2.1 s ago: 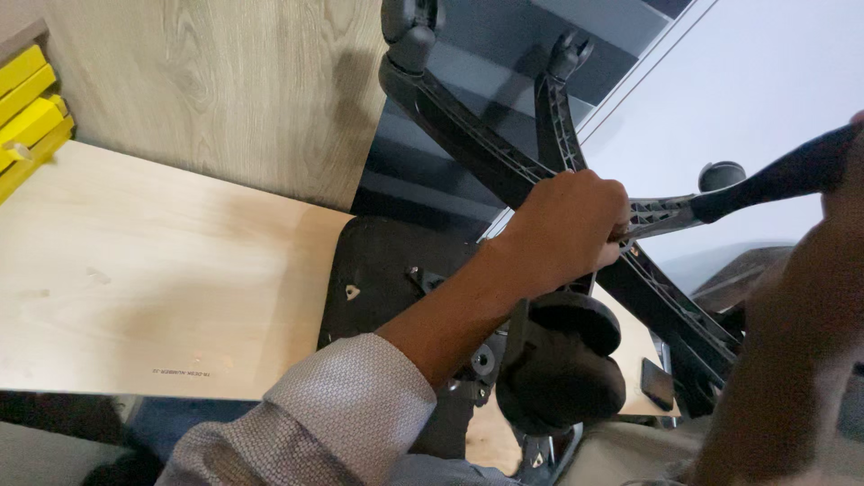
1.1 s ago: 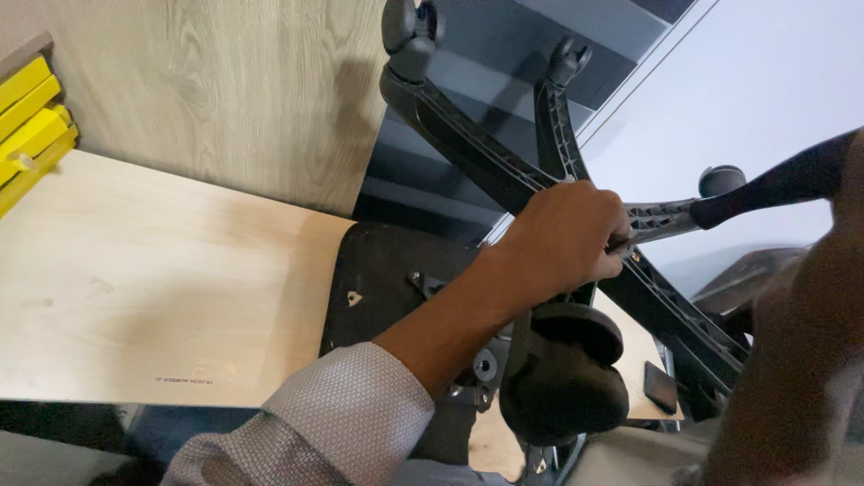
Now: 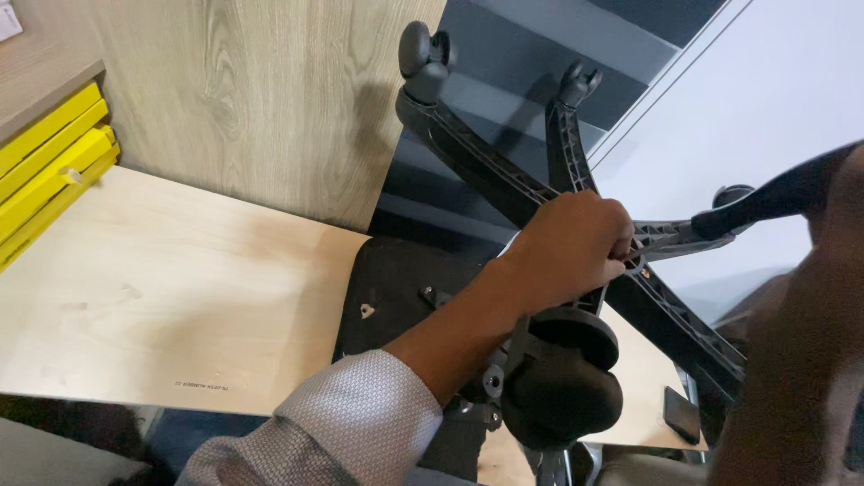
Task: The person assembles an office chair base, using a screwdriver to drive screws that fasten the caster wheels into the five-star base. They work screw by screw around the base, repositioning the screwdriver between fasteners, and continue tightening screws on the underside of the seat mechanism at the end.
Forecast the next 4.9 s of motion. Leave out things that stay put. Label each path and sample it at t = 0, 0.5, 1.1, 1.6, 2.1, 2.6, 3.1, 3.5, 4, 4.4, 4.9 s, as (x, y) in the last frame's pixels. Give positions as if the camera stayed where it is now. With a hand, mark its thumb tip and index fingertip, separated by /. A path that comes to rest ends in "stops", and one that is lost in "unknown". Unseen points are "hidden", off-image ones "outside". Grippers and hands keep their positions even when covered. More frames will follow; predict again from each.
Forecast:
black-handled screwdriver: (749, 208) (754, 191) (745, 200) (769, 194) (763, 192) (766, 206) (755, 203) (755, 211) (747, 212) (760, 202) (825, 282)
left hand: (624, 266)/(617, 257) (617, 265)/(622, 252) (624, 265)/(621, 251) (620, 275)/(616, 256) (618, 268)/(618, 254) (625, 268)/(620, 260) (626, 270)/(626, 258) (623, 272)/(621, 265) (619, 274)/(615, 262) (617, 297)/(610, 244) (573, 249)/(590, 213)
right hand: (819, 176)/(823, 151) (815, 176)/(808, 159) (838, 186)/(825, 169) (862, 182)/outside outside (855, 198)/(813, 207) (852, 182)/(817, 170) (844, 190)/(815, 174) (818, 190)/(807, 170) (817, 174)/(816, 149) (812, 190)/(814, 160)

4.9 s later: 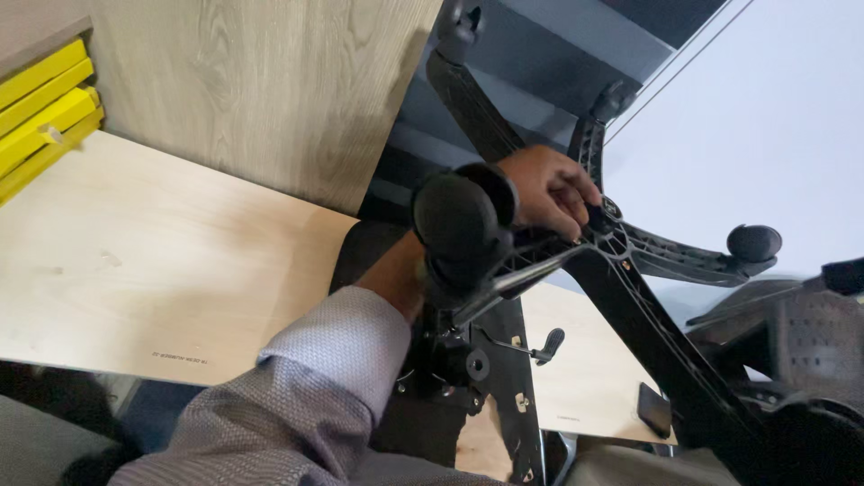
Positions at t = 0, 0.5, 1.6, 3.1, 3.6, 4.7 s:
black-handled screwdriver: (837, 278) (760, 178) (773, 179) stops
black five-star chair base with casters: (595, 225) (564, 191) (579, 207) stops
left hand: (580, 237)/(595, 201) (593, 296)/(577, 283) (649, 255)/(647, 244) (645, 252)/(642, 244) (628, 253)/(639, 233) (634, 257)/(630, 246)
right hand: (835, 186)/(835, 156) (829, 173)/(833, 140) (830, 149)/outside outside outside outside

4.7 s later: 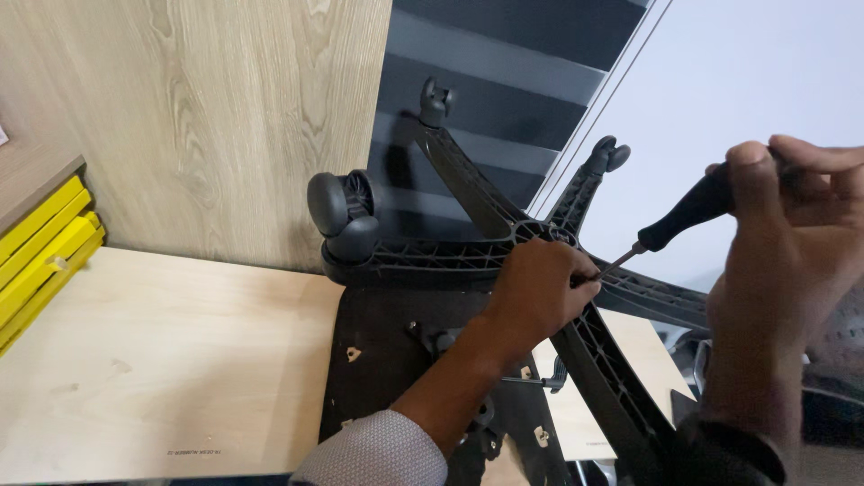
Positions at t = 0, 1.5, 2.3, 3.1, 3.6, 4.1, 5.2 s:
right hand: (750, 154)/(779, 148) (774, 198)/(778, 165) (751, 174)/(755, 168) (761, 186)/(734, 163) (758, 174)/(730, 163) (753, 181)/(736, 166) (755, 188)/(786, 163)

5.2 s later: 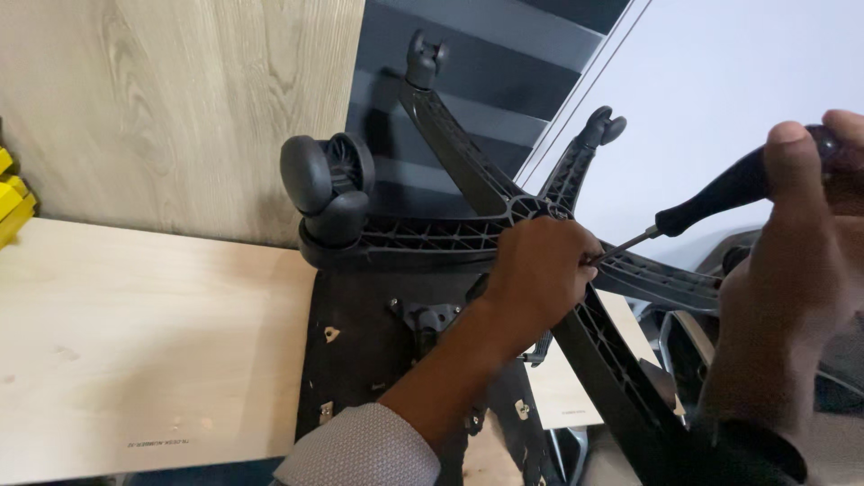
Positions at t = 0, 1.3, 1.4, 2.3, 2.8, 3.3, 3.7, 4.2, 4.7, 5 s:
right hand: (783, 163)/(817, 135) (777, 169)/(778, 158) (777, 168)/(781, 155) (768, 174)/(778, 148) (733, 148)/(735, 98) (774, 170)/(771, 132) (764, 160)/(766, 117) (769, 177)/(760, 143) (748, 173)/(754, 142) (746, 171)/(750, 142)

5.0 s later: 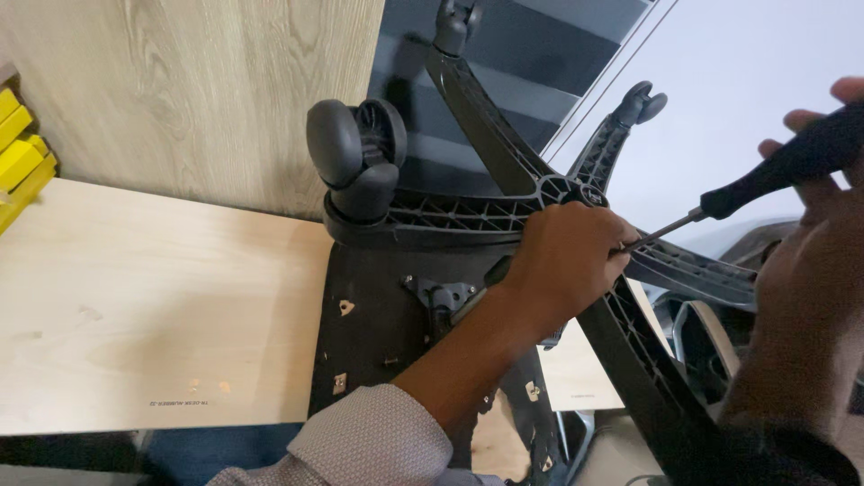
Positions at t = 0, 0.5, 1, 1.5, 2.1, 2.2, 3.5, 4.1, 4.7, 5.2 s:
black-handled screwdriver: (753, 184) (744, 183) (743, 181) (746, 177) (748, 181) (745, 181) (754, 190) (773, 192) (776, 179) (774, 171)
left hand: (630, 260)/(636, 242) (629, 257)/(623, 250) (627, 261)/(625, 256) (634, 251)/(632, 242) (626, 263)/(623, 258) (627, 267)/(619, 259) (637, 259)/(636, 249) (633, 260)/(637, 238) (628, 253)/(634, 230) (635, 251)/(633, 230)
right hand: (799, 160)/(806, 127) (786, 170)/(789, 141) (814, 153)/(811, 119) (825, 146)/(825, 144) (831, 140)/(830, 103) (841, 148)/(815, 121) (822, 165)/(830, 132) outside/(853, 144) outside/(847, 125) outside

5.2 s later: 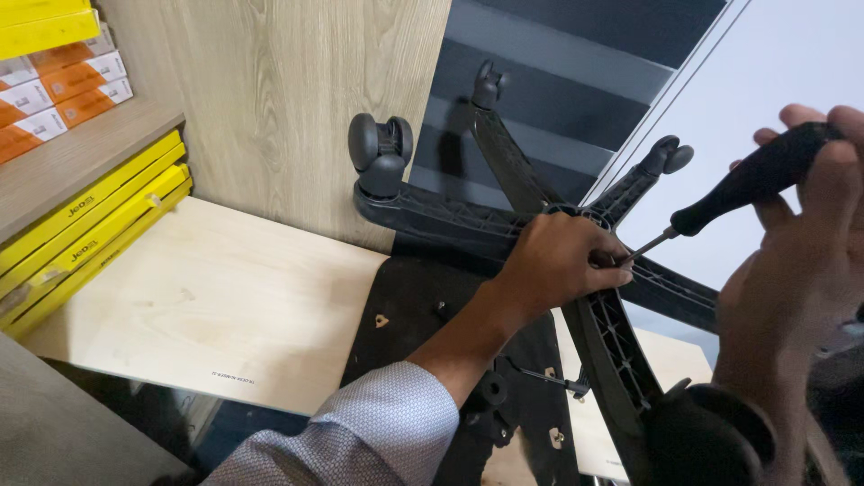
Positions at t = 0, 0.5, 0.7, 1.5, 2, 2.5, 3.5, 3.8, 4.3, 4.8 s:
right hand: (809, 189)/(813, 149) (798, 184)/(814, 155) (792, 179)/(815, 151) (786, 169)/(802, 150) (774, 171)/(800, 143) (803, 175)/(828, 153) (818, 180)/(832, 153) (847, 179)/(845, 144) (820, 160)/(831, 144) (806, 183)/(816, 156)

